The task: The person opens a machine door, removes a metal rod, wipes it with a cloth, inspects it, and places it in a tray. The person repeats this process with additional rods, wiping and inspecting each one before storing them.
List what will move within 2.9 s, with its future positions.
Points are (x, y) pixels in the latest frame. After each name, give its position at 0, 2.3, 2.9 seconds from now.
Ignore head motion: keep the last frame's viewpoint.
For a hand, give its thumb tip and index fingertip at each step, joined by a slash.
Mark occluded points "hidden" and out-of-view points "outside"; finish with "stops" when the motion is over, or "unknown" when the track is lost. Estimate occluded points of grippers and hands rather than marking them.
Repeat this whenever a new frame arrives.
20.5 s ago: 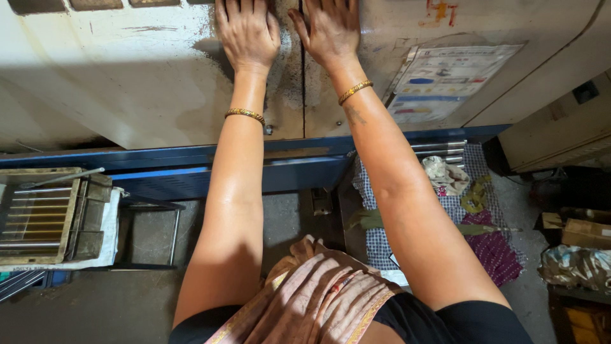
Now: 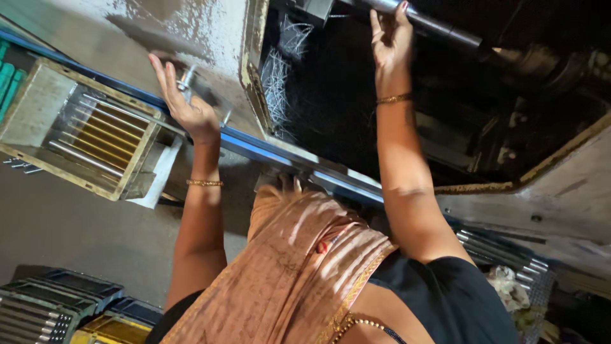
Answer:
beige sliding machine door: (153, 43) (221, 116) (221, 116)
shiny steel rod: (420, 21) (449, 340) (475, 317)
left hand: (182, 92)/(165, 60) (190, 102)/(140, 70) (401, 249)/(417, 237)
right hand: outside (449, 332)/(446, 329) (475, 301)/(481, 302)

